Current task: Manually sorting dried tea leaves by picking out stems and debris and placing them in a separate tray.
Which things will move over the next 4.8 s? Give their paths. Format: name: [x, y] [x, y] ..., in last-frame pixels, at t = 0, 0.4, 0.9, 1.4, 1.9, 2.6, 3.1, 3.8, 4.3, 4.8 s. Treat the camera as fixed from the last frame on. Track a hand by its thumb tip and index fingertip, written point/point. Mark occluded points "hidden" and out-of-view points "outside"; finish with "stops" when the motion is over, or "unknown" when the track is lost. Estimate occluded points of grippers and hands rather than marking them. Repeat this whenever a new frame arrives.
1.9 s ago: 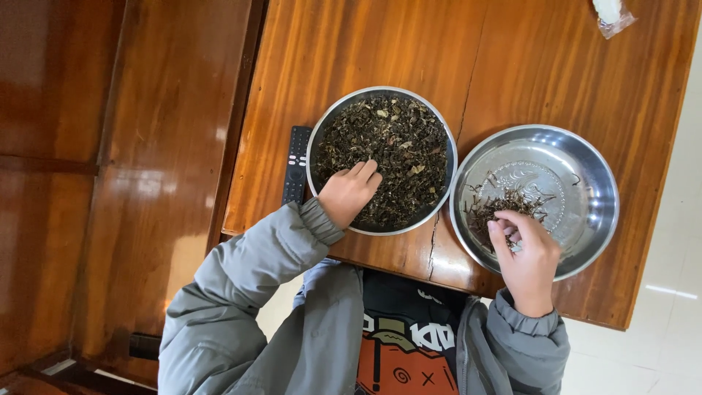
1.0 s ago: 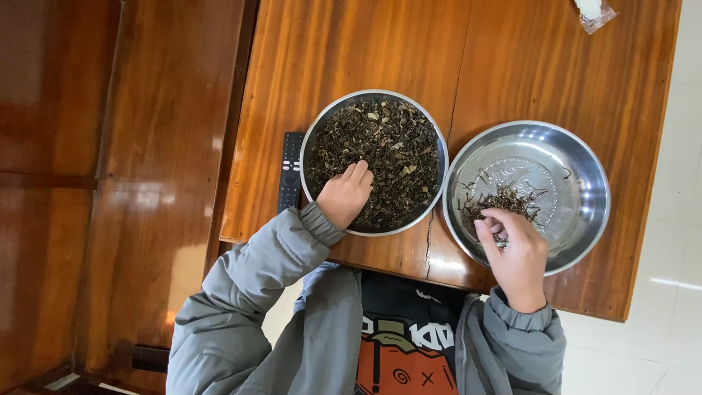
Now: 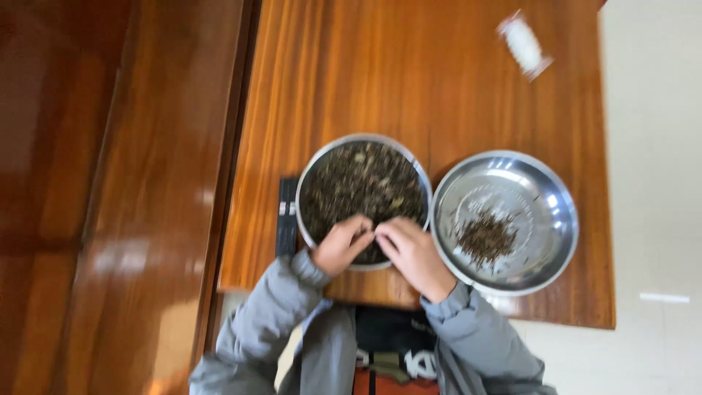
thin dried tea stem: [373, 229] [374, 232] [375, 229] [406, 234] hidden hidden hidden hidden hidden hidden
thin dried tea stem: hidden hidden hidden hidden hidden hidden [380, 234] [416, 233] hidden hidden
left hand: [374, 234]/[371, 233] [372, 233]/[370, 231] [371, 234]/[371, 231] [372, 227]/[367, 222] [371, 218]/[367, 214] [369, 228]/[365, 223] [373, 235]/[371, 236] [360, 230]/[368, 221] [354, 227]/[350, 201] [352, 203]/[356, 189]
right hand: [379, 236]/[376, 234] [380, 236]/[378, 237] [380, 236]/[381, 238] [416, 237]/[416, 237] [489, 237]/[493, 237] [390, 239]/[387, 228] [389, 238]/[388, 229] [427, 236]/[427, 240] [483, 240]/[490, 242] [479, 242]/[489, 240]

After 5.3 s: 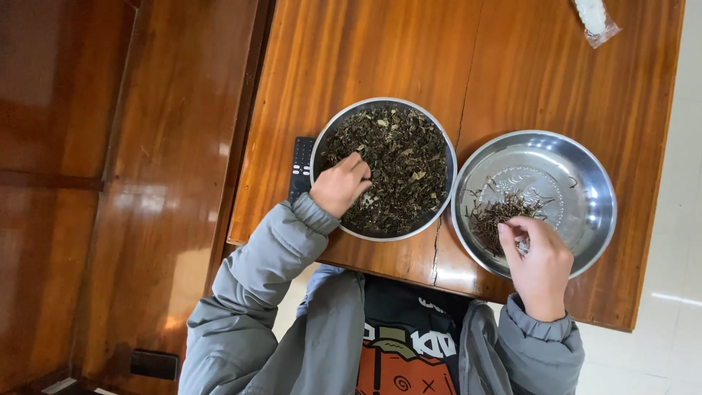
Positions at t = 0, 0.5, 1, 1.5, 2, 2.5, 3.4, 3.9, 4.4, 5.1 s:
left hand: [373, 182]/[365, 179] [372, 179]/[369, 175] [378, 197]/[374, 199] [411, 216]/[415, 222] [391, 201]/[391, 202] [347, 210]/[343, 190] [343, 184]/[344, 187] [349, 184]/[345, 185] [342, 181]/[346, 186] [352, 191]/[351, 194]
right hand: [502, 223]/[511, 225] [495, 225]/[504, 224] [468, 227]/[476, 225] [425, 224]/[434, 219] [455, 221]/[459, 219] [525, 221]/[526, 221] [506, 223]/[510, 220] [504, 222]/[507, 219] [503, 223]/[506, 219] [497, 225]/[502, 219]

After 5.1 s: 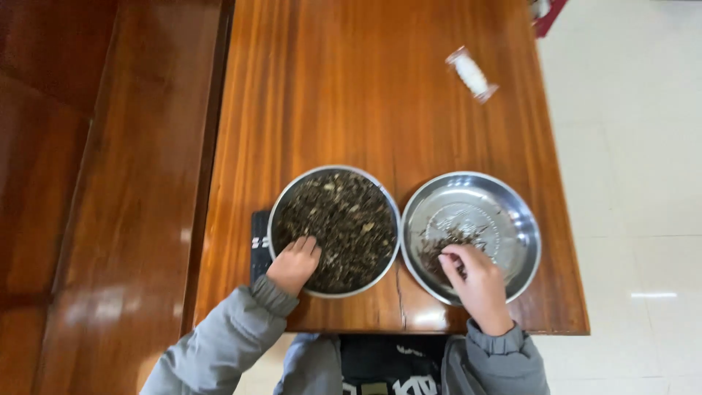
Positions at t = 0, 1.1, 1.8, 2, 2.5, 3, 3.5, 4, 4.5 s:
thin dried tea stem: hidden hidden [417, 257] [434, 255] hidden hidden hidden hidden hidden
left hand: [312, 253]/[312, 256] [331, 249]/[339, 243] [412, 252]/[414, 248] [426, 252]/[426, 254] [451, 262]/[449, 258] [415, 269]/[408, 265] [360, 255]/[357, 233] [359, 251]/[356, 236] [353, 250]/[354, 239]
right hand: [441, 259]/[444, 253] [424, 267]/[427, 261] [424, 264]/[427, 258] [434, 263]/[436, 258] [471, 257]/[472, 252] [465, 253]/[470, 251] [452, 253]/[457, 251] [448, 254]/[453, 251] [447, 257]/[452, 254]

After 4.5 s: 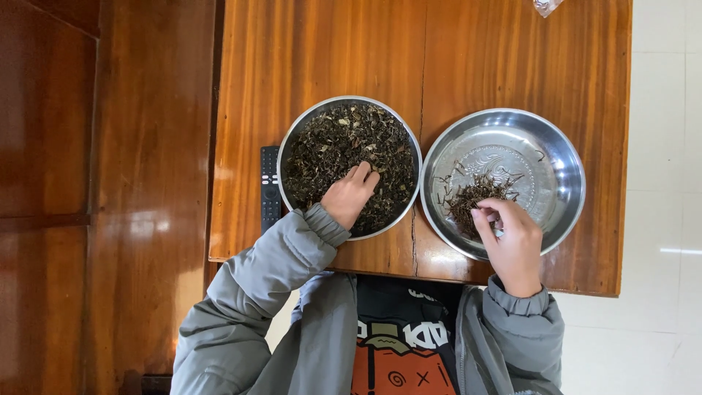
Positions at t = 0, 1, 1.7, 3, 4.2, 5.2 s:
left hand: [370, 192]/[372, 181] [367, 182]/[372, 177] [378, 201]/[381, 198] [367, 209]/[375, 207] [372, 207]/[380, 205] [366, 184]/[355, 174]
right hand: [474, 208]/[480, 205] [449, 215]/[455, 205] [386, 210]/[390, 207] [377, 212]/[380, 208] [384, 209]/[382, 210] [515, 204]/[515, 210]

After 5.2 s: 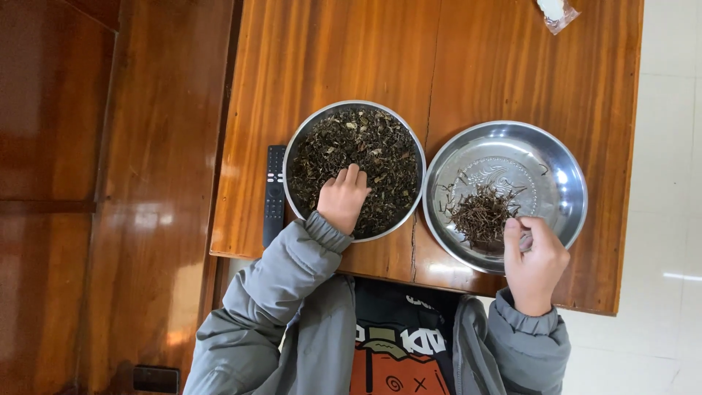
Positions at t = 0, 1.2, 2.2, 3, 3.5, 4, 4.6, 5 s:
left hand: [369, 191]/[359, 180] [362, 179]/[363, 184] [376, 185]/[371, 172] [368, 172]/[369, 182] [380, 184]/[370, 183] [378, 179]/[369, 181] [362, 192]/[353, 180] [361, 183]/[355, 177]
right hand: [516, 220]/[516, 226] [480, 225]/[485, 223] [467, 221]/[475, 221] [466, 226]/[470, 224] [462, 228]/[466, 225] [461, 227]/[465, 227] [457, 226]/[461, 225] [451, 223]/[456, 225]

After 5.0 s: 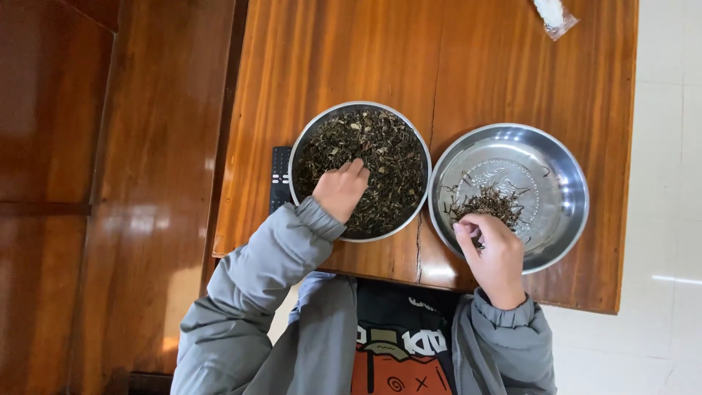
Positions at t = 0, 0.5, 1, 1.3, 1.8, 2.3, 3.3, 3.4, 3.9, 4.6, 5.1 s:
left hand: [365, 183]/[359, 178] [367, 185]/[363, 179] [365, 178]/[364, 182] [360, 182]/[365, 176] [369, 192]/[369, 184] [369, 179]/[370, 184] [360, 194]/[364, 190] [361, 192]/[363, 191] [358, 198]/[366, 188] [366, 187]/[368, 186] [361, 185]/[367, 182]
right hand: [457, 222]/[462, 224] [457, 223]/[462, 225] [456, 223]/[461, 226] [453, 223]/[457, 225] [440, 227]/[445, 224] [444, 230]/[449, 229] stops

